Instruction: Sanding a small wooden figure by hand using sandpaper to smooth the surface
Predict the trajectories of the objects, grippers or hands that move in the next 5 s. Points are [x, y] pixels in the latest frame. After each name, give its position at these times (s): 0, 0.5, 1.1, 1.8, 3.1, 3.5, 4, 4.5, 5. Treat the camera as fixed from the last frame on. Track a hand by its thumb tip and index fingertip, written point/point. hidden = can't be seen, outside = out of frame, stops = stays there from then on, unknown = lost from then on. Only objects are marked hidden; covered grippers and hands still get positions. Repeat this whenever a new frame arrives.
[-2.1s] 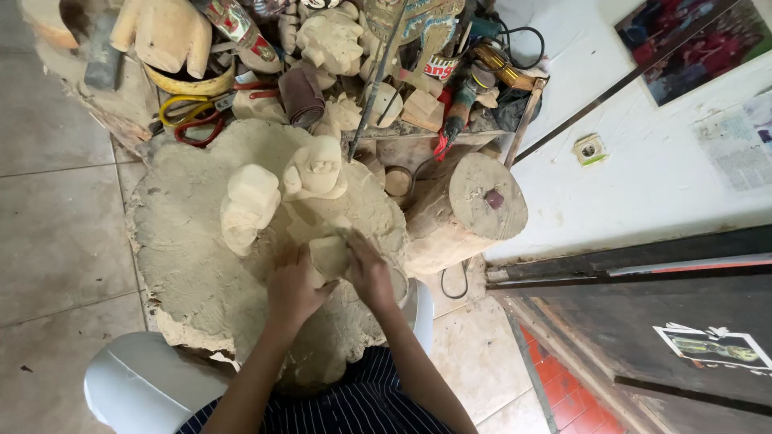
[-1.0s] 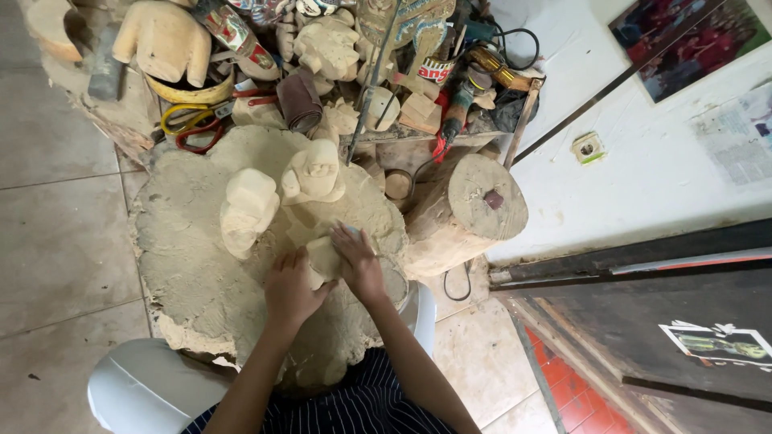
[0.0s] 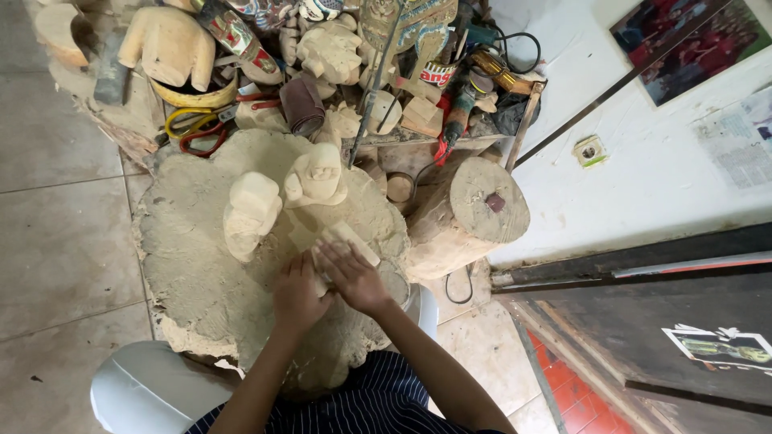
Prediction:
small folded piece of sandpaper: [321, 250] [318, 253] [324, 249] hidden hidden hidden [357, 265] [374, 252] [358, 265]
right hand: [323, 270]/[311, 251] [319, 275]/[307, 255] [330, 268]/[315, 251] [334, 244]/[330, 224] [334, 256]/[326, 243] [351, 266]/[343, 247] [357, 291]/[349, 271] [375, 278]/[364, 266] [357, 288]/[346, 276]

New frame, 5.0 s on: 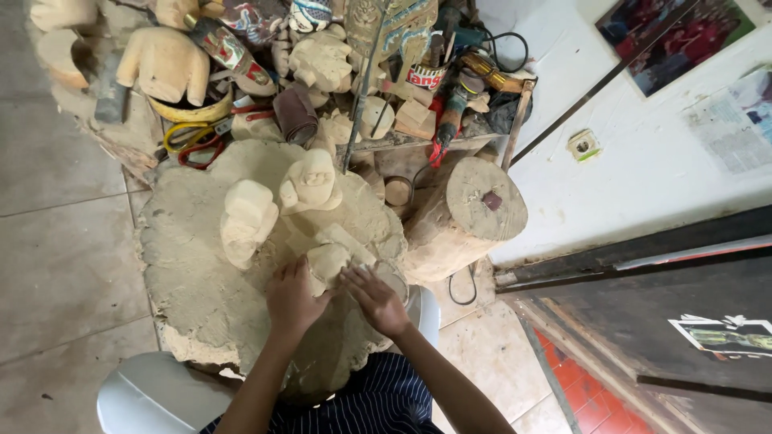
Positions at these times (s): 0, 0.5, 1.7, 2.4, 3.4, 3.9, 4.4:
small folded piece of sandpaper: [351, 268] [366, 254] [367, 254] [375, 253] [379, 252] [363, 266] [345, 267]
right hand: [352, 291]/[340, 279] [369, 272]/[359, 261] [365, 273]/[357, 266] [370, 267]/[359, 255] [370, 269]/[363, 257] [355, 283]/[346, 270] [356, 275]/[347, 265]

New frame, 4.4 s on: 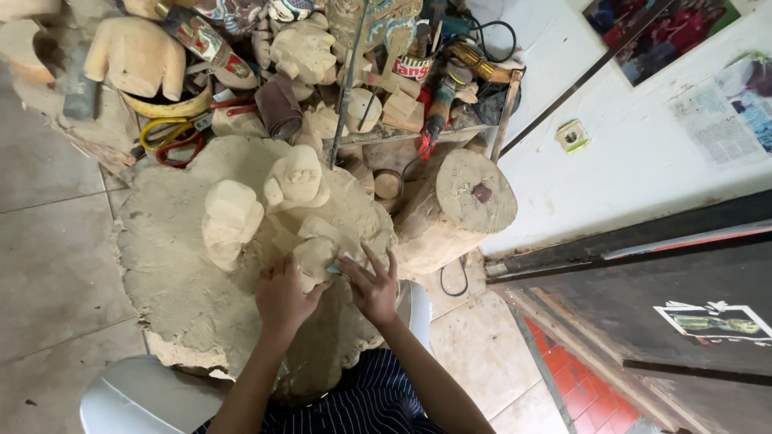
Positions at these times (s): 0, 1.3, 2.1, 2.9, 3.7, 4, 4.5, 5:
small carved wooden figure: [317, 251] [317, 257] [321, 258] [318, 254] [316, 254] [326, 265] [321, 267] [315, 267]
small folded piece of sandpaper: [335, 265] [309, 231] [344, 216] [342, 234] [349, 246] [354, 246] [347, 244] [331, 238]
left hand: [325, 288]/[289, 255] [326, 290]/[292, 252] [325, 292]/[293, 254] [322, 286]/[287, 249] [300, 267]/[312, 247] [318, 293]/[319, 253] [311, 301]/[289, 255] [310, 301]/[279, 250]
right hand: [347, 273]/[337, 263] [316, 238]/[315, 226] [333, 227]/[335, 220] [347, 236]/[336, 230] [355, 248]/[341, 248] [364, 249]/[351, 250] [345, 254]/[341, 242] [330, 247]/[326, 237]

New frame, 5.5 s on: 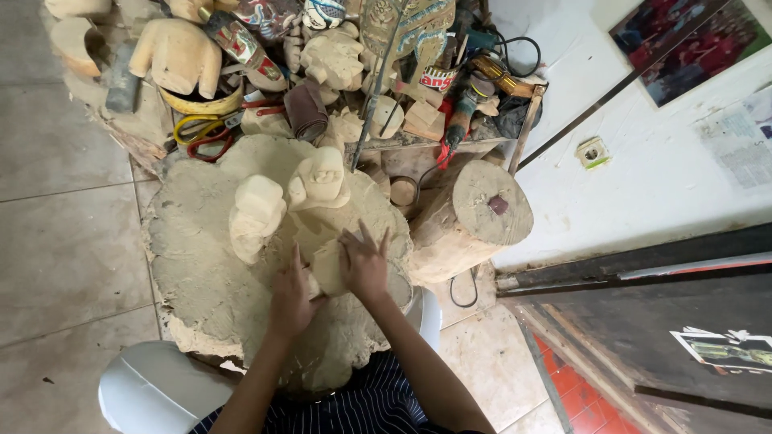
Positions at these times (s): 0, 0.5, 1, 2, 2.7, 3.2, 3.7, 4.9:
small carved wooden figure: [332, 266] [340, 258] [337, 260] [346, 255] [338, 250] stops
small folded piece of sandpaper: [344, 239] [331, 246] [318, 253] hidden [321, 247] [340, 247] [361, 246] [358, 248]
right hand: [340, 244]/[339, 239] [313, 273]/[306, 267] [317, 262]/[319, 254] [310, 270]/[303, 262] [323, 265]/[317, 259] [332, 265]/[326, 255] [358, 260]/[351, 246] [359, 262]/[351, 252]

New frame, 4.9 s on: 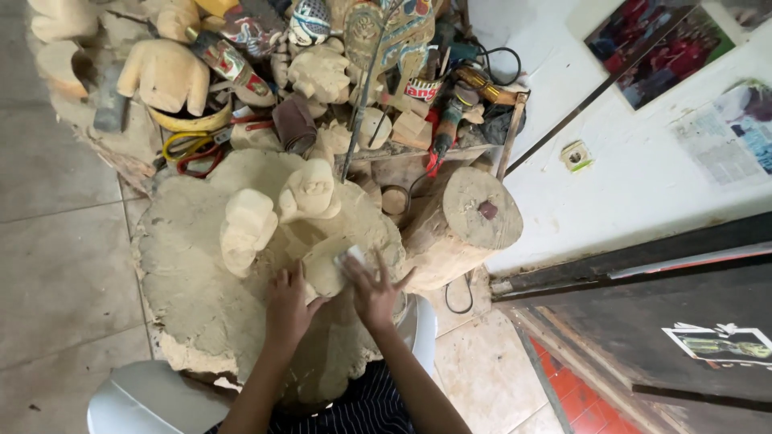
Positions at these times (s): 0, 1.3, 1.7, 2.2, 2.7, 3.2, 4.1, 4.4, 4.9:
small folded piece of sandpaper: [351, 258] [327, 283] [362, 261] [372, 265] [353, 253] [320, 270] [352, 241] [303, 282] [316, 268]
left hand: [325, 300]/[297, 262] [315, 305]/[296, 260] [326, 296]/[295, 259] [325, 299]/[297, 260] [322, 301]/[288, 247] [321, 300]/[265, 252] [326, 299]/[274, 252] [322, 306]/[275, 255] [316, 308]/[279, 257]
right hand: [352, 271]/[344, 262] [330, 296]/[316, 286] [366, 279]/[361, 263] [371, 287]/[370, 263] [353, 266]/[346, 253] [325, 284]/[312, 272] [353, 253]/[348, 240] [318, 293]/[304, 288] [318, 282]/[309, 268]

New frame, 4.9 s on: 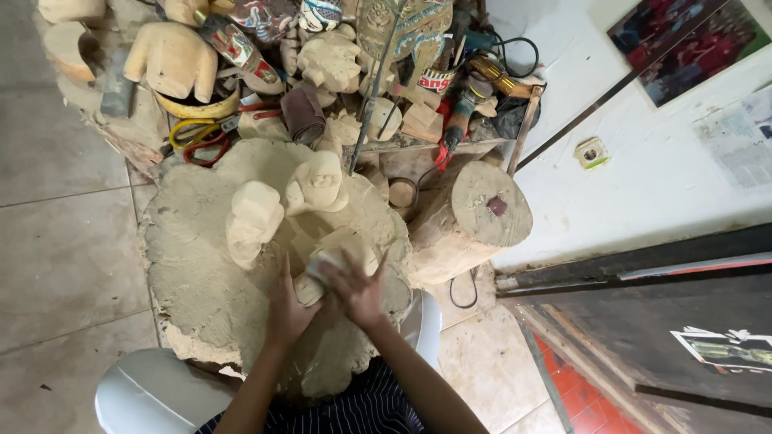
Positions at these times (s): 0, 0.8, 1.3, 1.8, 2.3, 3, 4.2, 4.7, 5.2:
small folded piece of sandpaper: [322, 264] [301, 264] [302, 262] [319, 243] [346, 234] [338, 259] [331, 259] [334, 234] [316, 253]
left hand: [321, 304]/[285, 252] [335, 297]/[290, 252] [327, 295]/[291, 255] [333, 296]/[289, 253] [330, 294]/[297, 254] [328, 295]/[299, 258] [331, 294]/[300, 260] [326, 297]/[300, 265] [329, 295]/[301, 267]
right hand: [324, 278]/[315, 264] [302, 276]/[302, 272] [306, 276]/[303, 270] [326, 252]/[327, 245] [345, 251]/[340, 239] [351, 276]/[342, 262] [350, 265]/[334, 256] [345, 237]/[335, 235] [329, 262]/[322, 258]

